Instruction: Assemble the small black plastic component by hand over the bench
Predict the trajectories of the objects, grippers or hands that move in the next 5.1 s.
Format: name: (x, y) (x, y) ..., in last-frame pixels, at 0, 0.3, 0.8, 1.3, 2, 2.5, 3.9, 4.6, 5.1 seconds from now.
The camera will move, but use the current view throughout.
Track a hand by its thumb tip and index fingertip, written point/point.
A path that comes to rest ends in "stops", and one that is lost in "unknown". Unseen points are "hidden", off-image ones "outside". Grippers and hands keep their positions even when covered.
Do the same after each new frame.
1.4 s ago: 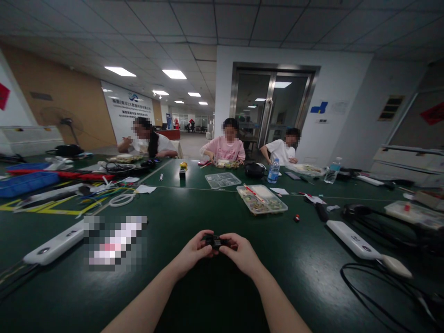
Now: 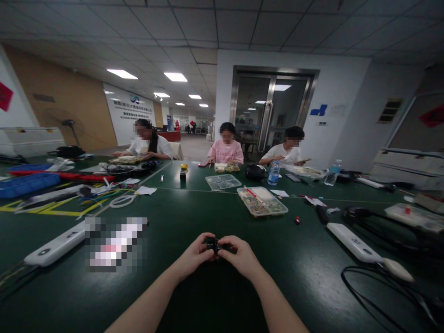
tiny translucent plastic cover: hidden hidden (225, 236) (239, 231) (244, 228) (228, 237) hidden hidden hidden
right hand: (220, 252)/(217, 244) (220, 252)/(218, 244) (226, 241)/(225, 235) (238, 234)/(236, 229) (242, 232)/(242, 224) (229, 241)/(227, 234) (222, 251)/(220, 237) stops

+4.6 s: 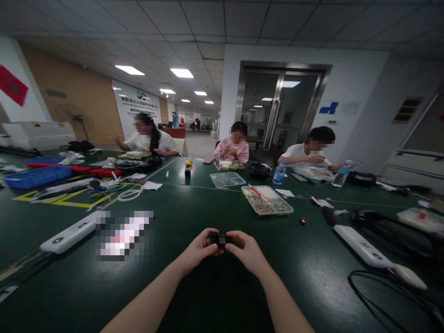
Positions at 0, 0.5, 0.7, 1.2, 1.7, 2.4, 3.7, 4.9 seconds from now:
right hand: (227, 246)/(225, 235) (226, 247)/(224, 236) (227, 247)/(225, 235) (225, 248)/(223, 240) (224, 251)/(223, 243) (242, 234)/(241, 230) (240, 238)/(238, 229) (226, 250)/(221, 235)

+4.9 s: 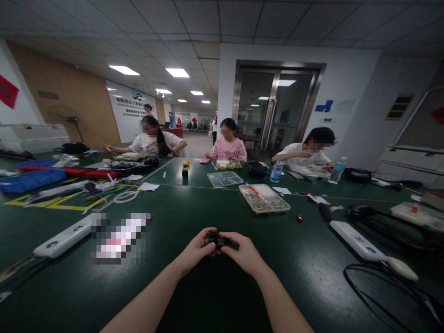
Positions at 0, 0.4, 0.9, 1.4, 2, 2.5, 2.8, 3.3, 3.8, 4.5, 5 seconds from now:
tiny translucent plastic cover: hidden hidden hidden hidden hidden (236, 230) (243, 226) (239, 230) (223, 239) hidden hidden
right hand: (223, 249)/(219, 234) (219, 254)/(217, 236) (224, 247)/(220, 235) (223, 245)/(221, 238) (224, 242)/(223, 237) (236, 234)/(234, 228) (242, 229)/(241, 224) (238, 234)/(238, 229) (223, 246)/(222, 238) (222, 245)/(221, 239) (221, 247)/(219, 239)

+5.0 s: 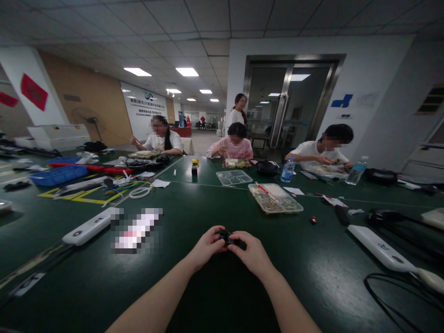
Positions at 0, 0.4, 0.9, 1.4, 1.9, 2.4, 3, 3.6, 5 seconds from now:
right hand: (231, 246)/(228, 238) (235, 245)/(232, 229) (235, 241)/(235, 228) (235, 239)/(234, 229) (236, 240)/(234, 229) (234, 243)/(231, 232) (233, 245)/(231, 237) (238, 237)/(237, 231) (238, 238)/(236, 232)

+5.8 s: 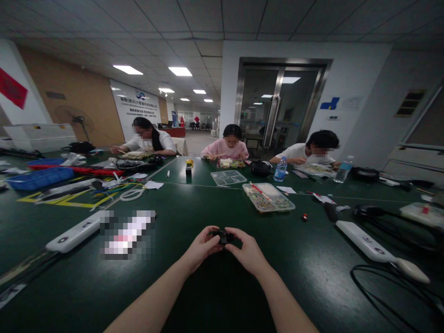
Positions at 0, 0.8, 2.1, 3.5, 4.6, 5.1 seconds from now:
tiny translucent plastic cover: hidden hidden hidden (242, 228) (228, 236) hidden
left hand: (220, 236)/(219, 231) (221, 239)/(218, 231) (222, 243)/(220, 227) (218, 239)/(216, 221) (221, 240)/(219, 226) (220, 241)/(220, 225)
right hand: (229, 247)/(225, 228) (228, 246)/(224, 235) (228, 244)/(226, 236) (245, 227)/(240, 224) (227, 241)/(225, 234) (229, 244)/(225, 230)

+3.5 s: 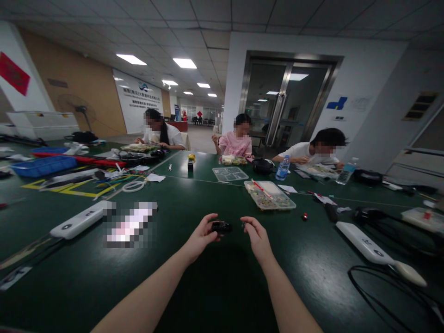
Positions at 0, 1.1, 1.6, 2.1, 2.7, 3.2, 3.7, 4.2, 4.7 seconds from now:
tiny translucent plastic cover: (243, 224) (228, 231) hidden hidden hidden hidden hidden hidden hidden
right hand: (246, 223)/(241, 220) (228, 236)/(226, 229) (229, 239)/(226, 225) (230, 238)/(229, 221) (231, 235)/(231, 222) (231, 235)/(232, 222) (230, 235)/(230, 225) stops

